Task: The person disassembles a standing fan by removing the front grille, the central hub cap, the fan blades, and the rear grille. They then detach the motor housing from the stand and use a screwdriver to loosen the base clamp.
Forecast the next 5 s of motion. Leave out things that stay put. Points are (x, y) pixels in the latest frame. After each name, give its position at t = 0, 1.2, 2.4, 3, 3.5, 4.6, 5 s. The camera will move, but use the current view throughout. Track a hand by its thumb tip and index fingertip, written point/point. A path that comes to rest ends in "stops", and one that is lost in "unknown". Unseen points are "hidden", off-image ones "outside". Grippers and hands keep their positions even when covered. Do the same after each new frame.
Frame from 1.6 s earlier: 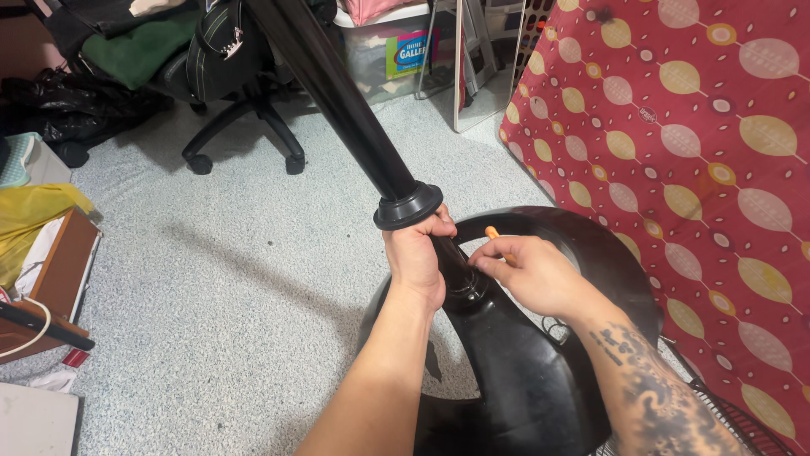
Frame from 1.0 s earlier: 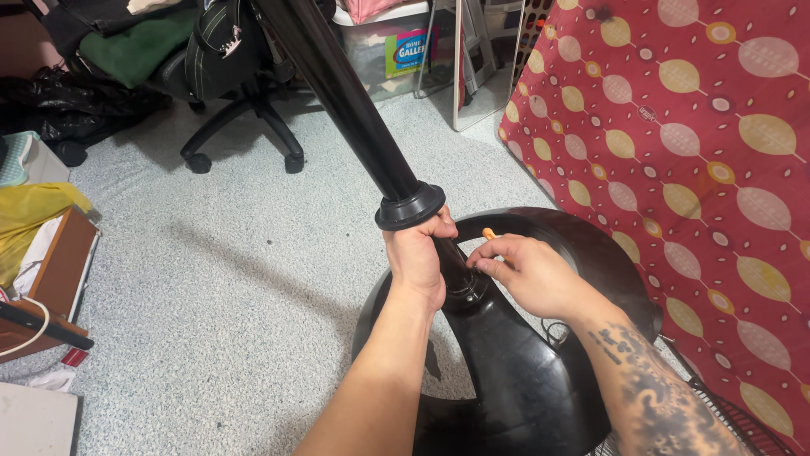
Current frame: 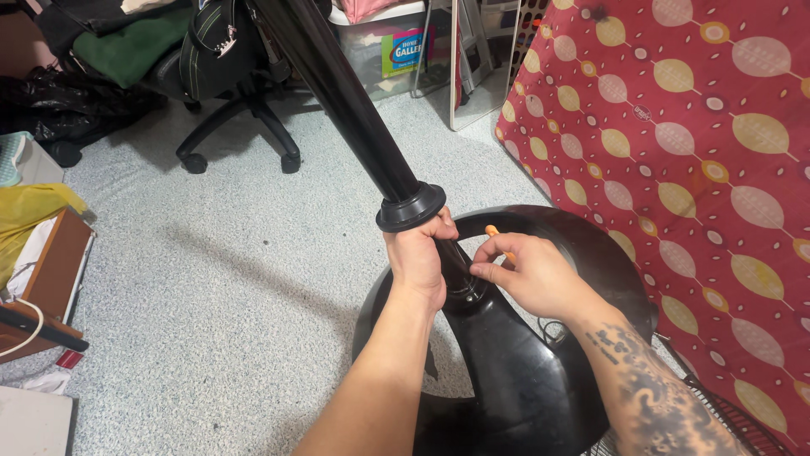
black fan stand with round base: (411, 208) (410, 208) (409, 211) (410, 211) (398, 211) (326, 245) (328, 241)
orange-handled screwdriver: (510, 257) (512, 258) (495, 250) (495, 250) (517, 262) (501, 369) (500, 355)
small metal screw: hidden hidden hidden (472, 271) (483, 236) (470, 315) (468, 327)
left hand: (449, 229)/(440, 218) (447, 229)/(441, 219) (446, 230)/(441, 221) (448, 229)/(440, 220) (435, 228)/(428, 215) (357, 236)/(339, 234) (361, 237)/(346, 236)
right hand: (478, 273)/(483, 267) (475, 272)/(481, 263) (476, 270)/(471, 265) (482, 265)/(474, 267) (491, 228)/(483, 233) (475, 327)/(476, 330) (479, 309)/(486, 316)

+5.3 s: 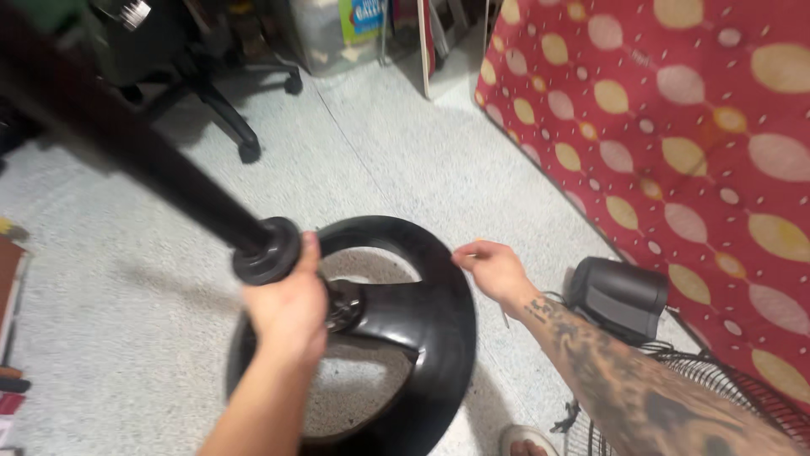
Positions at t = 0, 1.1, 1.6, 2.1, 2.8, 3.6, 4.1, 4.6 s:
black fan stand with round base: (267, 251) (262, 269) (262, 293) (249, 297) (316, 279) (314, 279) (316, 277) (319, 286)
orange-handled screwdriver: (504, 313) hidden hidden (464, 262) (407, 262) (399, 257) (398, 254) (376, 284)
left hand: (308, 238)/(287, 234) (333, 256)/(325, 272) (353, 284)/(329, 274) (342, 263)/(316, 268) (393, 265)/(366, 261) (393, 265)/(366, 263) (393, 267)/(367, 259) (368, 275)/(374, 283)
right hand: (457, 262)/(456, 261) (334, 404)/(345, 312) (341, 350)/(325, 286) (456, 237)/(445, 192) (415, 250)/(416, 156) (403, 258)/(399, 168) (398, 265)/(390, 176) (385, 278)/(359, 213)

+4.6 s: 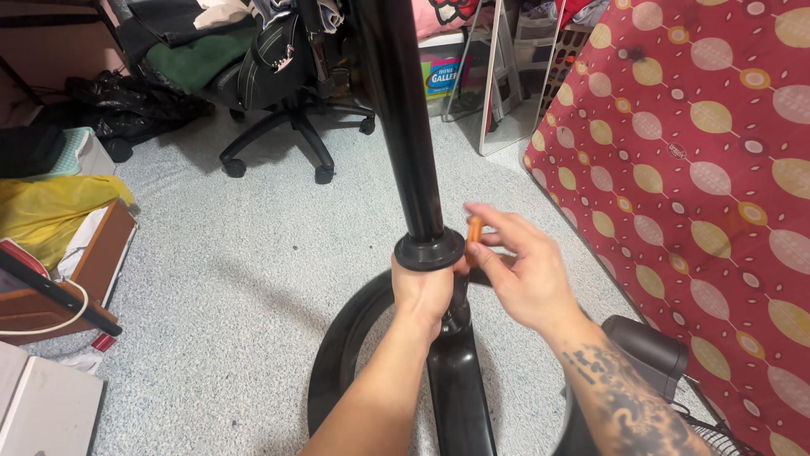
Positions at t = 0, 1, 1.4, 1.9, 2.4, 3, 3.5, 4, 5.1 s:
right hand: (478, 245)/(470, 208) (474, 253)/(467, 229) (473, 252)/(470, 221) (476, 246)/(467, 217) (478, 249)/(475, 215) (469, 250)/(468, 223) (468, 251)/(469, 219) (470, 250)/(466, 218) (476, 244)/(468, 209)

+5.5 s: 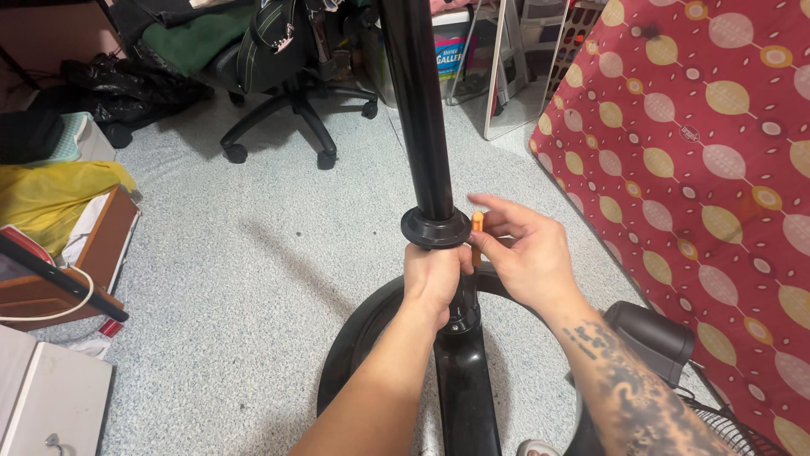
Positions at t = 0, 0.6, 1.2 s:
left hand: (465, 247)/(467, 253) (456, 227)/(466, 254) (456, 225)/(465, 256)

